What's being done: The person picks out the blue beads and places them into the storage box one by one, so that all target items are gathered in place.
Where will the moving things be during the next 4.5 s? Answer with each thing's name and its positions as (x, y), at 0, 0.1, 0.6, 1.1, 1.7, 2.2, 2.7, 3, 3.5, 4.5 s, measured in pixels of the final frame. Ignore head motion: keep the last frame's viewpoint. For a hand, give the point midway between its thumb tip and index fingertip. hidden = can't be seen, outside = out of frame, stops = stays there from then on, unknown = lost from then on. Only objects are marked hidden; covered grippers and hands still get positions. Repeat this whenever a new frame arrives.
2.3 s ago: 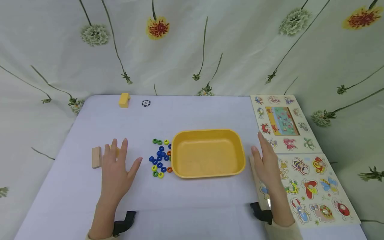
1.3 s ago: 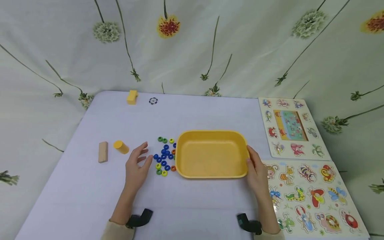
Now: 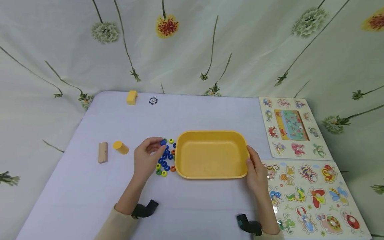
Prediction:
blue bead: (163, 143) (178, 139) (220, 145) (225, 153) stops
blue bead: (160, 161) (160, 161) (160, 161) (160, 161) (160, 161) (160, 161) (160, 161) (160, 159) (160, 149) (220, 152)
left hand: (158, 143) (172, 139) (214, 145) (218, 153) (209, 150) (145, 151) (151, 156) (153, 158) (156, 148) (213, 153)

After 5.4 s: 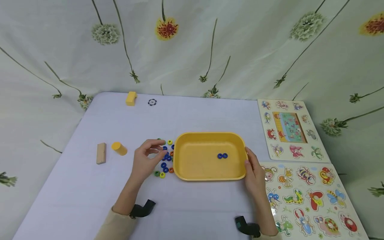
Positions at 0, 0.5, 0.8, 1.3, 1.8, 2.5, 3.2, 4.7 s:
blue bead: (163, 165) (163, 165) (163, 165) (166, 150) (211, 149) (216, 156) stops
blue bead: (162, 153) (162, 153) (162, 153) (162, 153) (162, 153) (162, 153) (162, 153) (199, 146)
left hand: (159, 147) (154, 160) (157, 163) (161, 150) (205, 150) (209, 152) (147, 146) (192, 146)

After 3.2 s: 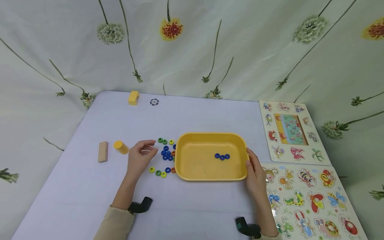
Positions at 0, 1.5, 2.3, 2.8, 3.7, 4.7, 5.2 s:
blue bead: (163, 153) (201, 146) (214, 154) stops
blue bead: (166, 148) (166, 148) (166, 148) (166, 148) (166, 148) (203, 149) (210, 155)
left hand: (149, 145) (194, 146) (207, 153) (187, 145) (158, 146) (196, 150) (202, 155)

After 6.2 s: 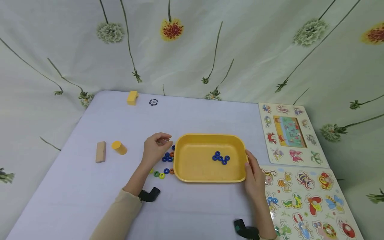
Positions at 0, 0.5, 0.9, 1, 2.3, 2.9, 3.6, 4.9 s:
blue bead: (173, 147) (173, 147) (173, 145) (172, 144) (212, 152) stops
blue bead: (167, 155) (167, 155) (167, 155) (167, 155) (167, 155) (167, 155) (167, 155) (186, 147)
left hand: (165, 139) (167, 146) (167, 144) (167, 143) (205, 152) (188, 151) (154, 151) (180, 148)

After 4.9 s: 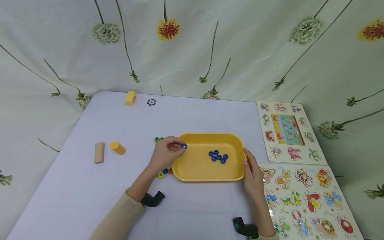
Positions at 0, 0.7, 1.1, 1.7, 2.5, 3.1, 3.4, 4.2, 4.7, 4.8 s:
blue bead: (184, 146) (209, 155) stops
blue bead: (161, 157) (161, 157) (161, 157) (161, 157) (161, 156) (178, 144) (200, 143) (208, 151) stops
left hand: (178, 147) (202, 155) (192, 147) (148, 146) (155, 155) (172, 145) (193, 144) (198, 149) (161, 152) (157, 154)

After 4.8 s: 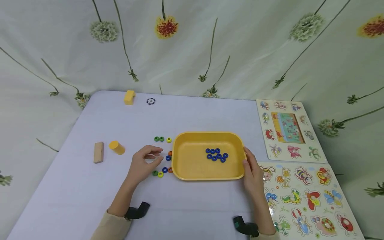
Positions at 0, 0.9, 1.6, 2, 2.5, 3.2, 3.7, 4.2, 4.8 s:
blue bead: (165, 170) (164, 170) (174, 149) (199, 148) (204, 153) stops
blue bead: (168, 158) (168, 158) (168, 158) (168, 158) (168, 158) (168, 158) (168, 158) (168, 158) (177, 143)
left hand: (156, 153) (160, 168) (169, 150) (193, 149) (197, 153) (158, 147) (157, 153) (161, 158) (169, 144)

